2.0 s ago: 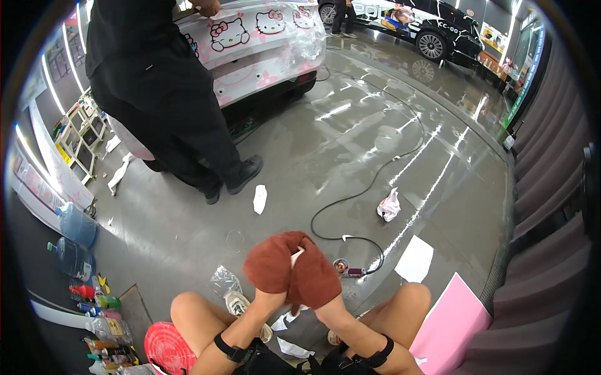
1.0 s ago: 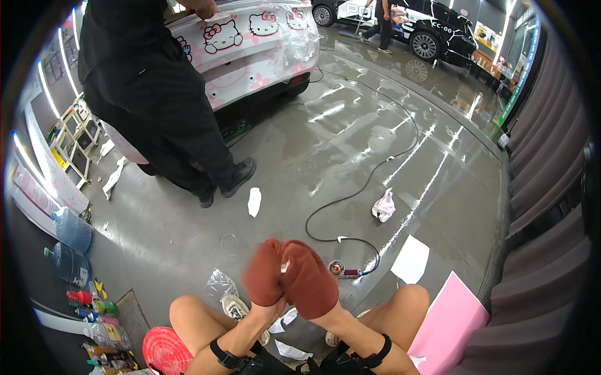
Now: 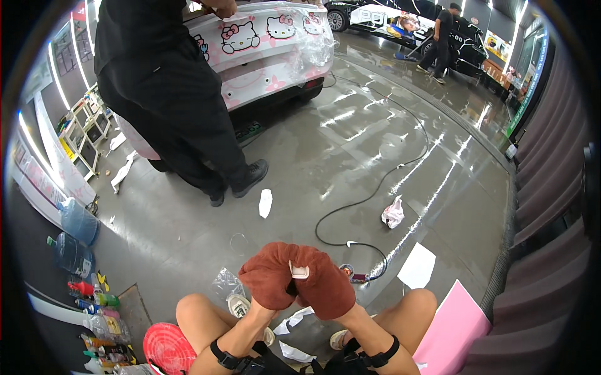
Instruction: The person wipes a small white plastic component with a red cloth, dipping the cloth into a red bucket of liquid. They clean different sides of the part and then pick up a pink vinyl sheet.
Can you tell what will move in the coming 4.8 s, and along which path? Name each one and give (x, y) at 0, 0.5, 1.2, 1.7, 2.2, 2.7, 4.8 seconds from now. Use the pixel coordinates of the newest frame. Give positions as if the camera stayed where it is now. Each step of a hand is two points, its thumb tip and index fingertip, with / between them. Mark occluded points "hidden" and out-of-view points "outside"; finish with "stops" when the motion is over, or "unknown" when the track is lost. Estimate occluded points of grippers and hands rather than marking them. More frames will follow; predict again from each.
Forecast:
red-brown cloth: (299, 278) (300, 278) (309, 272) (305, 273) (311, 272) (314, 273) (303, 279)
small white plastic component: (299, 271) (304, 275) hidden hidden (311, 257) (312, 264) (289, 268)
left hand: (296, 284)/(298, 258) (293, 281)/(294, 258) (303, 292)/(297, 264) (309, 278)/(306, 254) (311, 278)/(310, 255) (299, 292)/(298, 270) (292, 263)/(291, 251)
right hand: (299, 297)/(293, 262) (305, 297)/(291, 272) (327, 293)/(315, 273) (317, 282)/(302, 261) (322, 287)/(313, 262) (328, 290)/(315, 264) (298, 287)/(290, 262)

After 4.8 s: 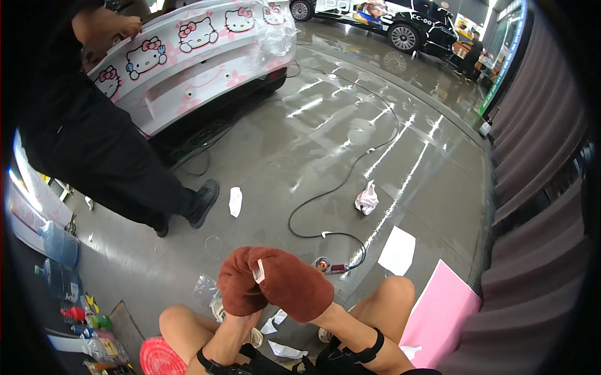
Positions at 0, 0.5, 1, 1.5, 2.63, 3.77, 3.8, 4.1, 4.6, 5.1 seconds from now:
red-brown cloth: (274, 281) (271, 283) (275, 279) (272, 278) (287, 283) (286, 276) (285, 276) (285, 274) (283, 276) (283, 282)
small white plastic component: (258, 272) (260, 278) (270, 267) hidden (286, 275) (288, 253) (287, 253) (288, 251) (284, 257) (280, 285)
left hand: (259, 266)/(257, 254) (266, 274)/(256, 254) (267, 271)/(261, 248) (268, 269)/(262, 250) (285, 284)/(275, 255) (288, 284)/(275, 256) (288, 284)/(275, 256) (286, 279)/(279, 252) (288, 274)/(282, 251) (282, 278)/(284, 259)
right hand: (271, 290)/(259, 265) (267, 291)/(256, 272) (274, 287)/(263, 263) (269, 285)/(262, 253) (285, 286)/(279, 268) (286, 297)/(280, 257) (285, 297)/(280, 257) (283, 296)/(282, 255) (285, 288)/(278, 262) (276, 289)/(276, 278)

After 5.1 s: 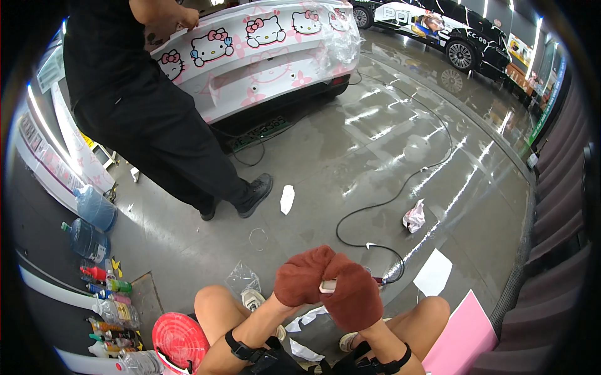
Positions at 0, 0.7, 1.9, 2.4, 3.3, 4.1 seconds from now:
red-brown cloth: (331, 284) (333, 290) (310, 287) (310, 285) (312, 295) (313, 297)
small white plastic component: (328, 286) (333, 295) (309, 275) (313, 281) (320, 292) (316, 286)
left hand: (329, 280)/(335, 262) (322, 302)/(331, 270) (319, 285)/(306, 258) (314, 288)/(309, 264) (327, 290)/(311, 250) (321, 308)/(315, 273)
right hand: (324, 290)/(326, 279) (322, 297)/(329, 279) (301, 286)/(298, 260) (314, 292)/(310, 263) (307, 299)/(307, 272) (301, 302)/(305, 272)

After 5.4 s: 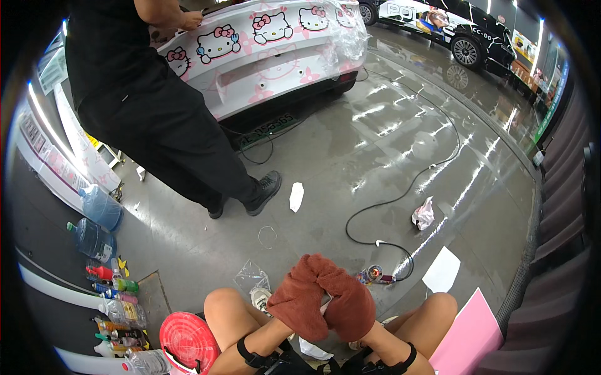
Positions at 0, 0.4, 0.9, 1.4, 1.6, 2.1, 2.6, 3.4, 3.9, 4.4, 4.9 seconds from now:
red-brown cloth: (321, 296) (311, 297) (332, 282) (329, 286) (333, 280) (323, 284) (319, 289) (328, 281) (334, 282) (345, 281) (343, 283)
small white plastic component: (325, 303) hidden hidden hidden hidden hidden hidden (330, 267) (343, 276) (365, 275) (325, 260)
left hand: (332, 289)/(331, 271) (319, 301)/(330, 275) (332, 287)/(338, 260) (337, 288)/(340, 260) (332, 291)/(337, 264) (308, 300)/(307, 279) (322, 299)/(325, 267) (329, 284)/(335, 252) (319, 286)/(327, 270) (248, 243)/(251, 230) (299, 252)/(323, 239)
right hand: (312, 310)/(312, 274) (303, 303)/(297, 269) (328, 287)/(329, 253) (334, 299)/(337, 265) (344, 295)/(344, 265) (339, 299)/(331, 272) (331, 307)/(323, 274) (328, 280)/(325, 255) (326, 295)/(330, 266) (346, 284)/(356, 254) (310, 285)/(314, 262)

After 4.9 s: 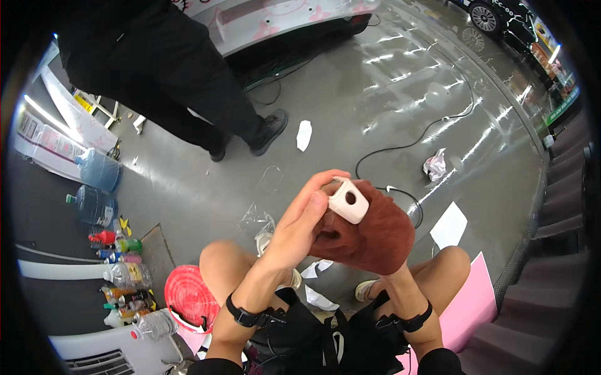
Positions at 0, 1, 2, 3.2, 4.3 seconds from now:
red-brown cloth: (366, 230) (392, 225) (390, 233) (363, 131) (245, 269)
small white plastic component: (347, 201) (336, 191) (363, 217) hidden hidden
left hand: (320, 190)/(347, 176) (309, 192)/(337, 181) (351, 216)/(364, 185) (173, 313)/(133, 290) (201, 344)/(212, 345)
right hand: (328, 231)/(334, 203) (378, 225)/(380, 199) (359, 236)/(366, 201) (353, 320)/(329, 292) (424, 275)/(419, 267)

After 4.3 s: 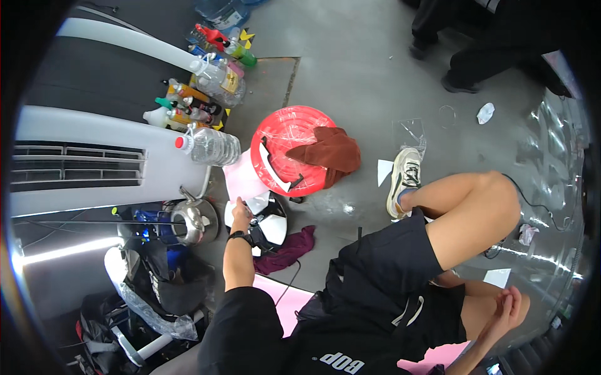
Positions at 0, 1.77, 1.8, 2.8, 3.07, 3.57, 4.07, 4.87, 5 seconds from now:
red-brown cloth: (329, 153) (329, 153) (329, 153) (326, 124) (304, 132) stops
pale pink vinyl sheet: (244, 178) (455, 327) (440, 324) (436, 277) (430, 270) (442, 263) (470, 207) (462, 201) (464, 201)
left hand: (239, 195)/(248, 203) (406, 335)/(415, 336) (410, 308)/(418, 313) (331, 144)/(320, 121) (304, 138)/(279, 104) (479, 286)/(493, 257) (496, 233)/(495, 225) (490, 237)/(490, 223) (490, 238)/(489, 222)
right hand: (511, 297)/(511, 289) (474, 294)/(473, 270) (472, 298)/(468, 274) (470, 286)/(462, 272) (469, 284)/(462, 269) (496, 296)/(500, 268) (420, 327)/(423, 317) (407, 326)/(419, 316) (409, 321)/(419, 312)

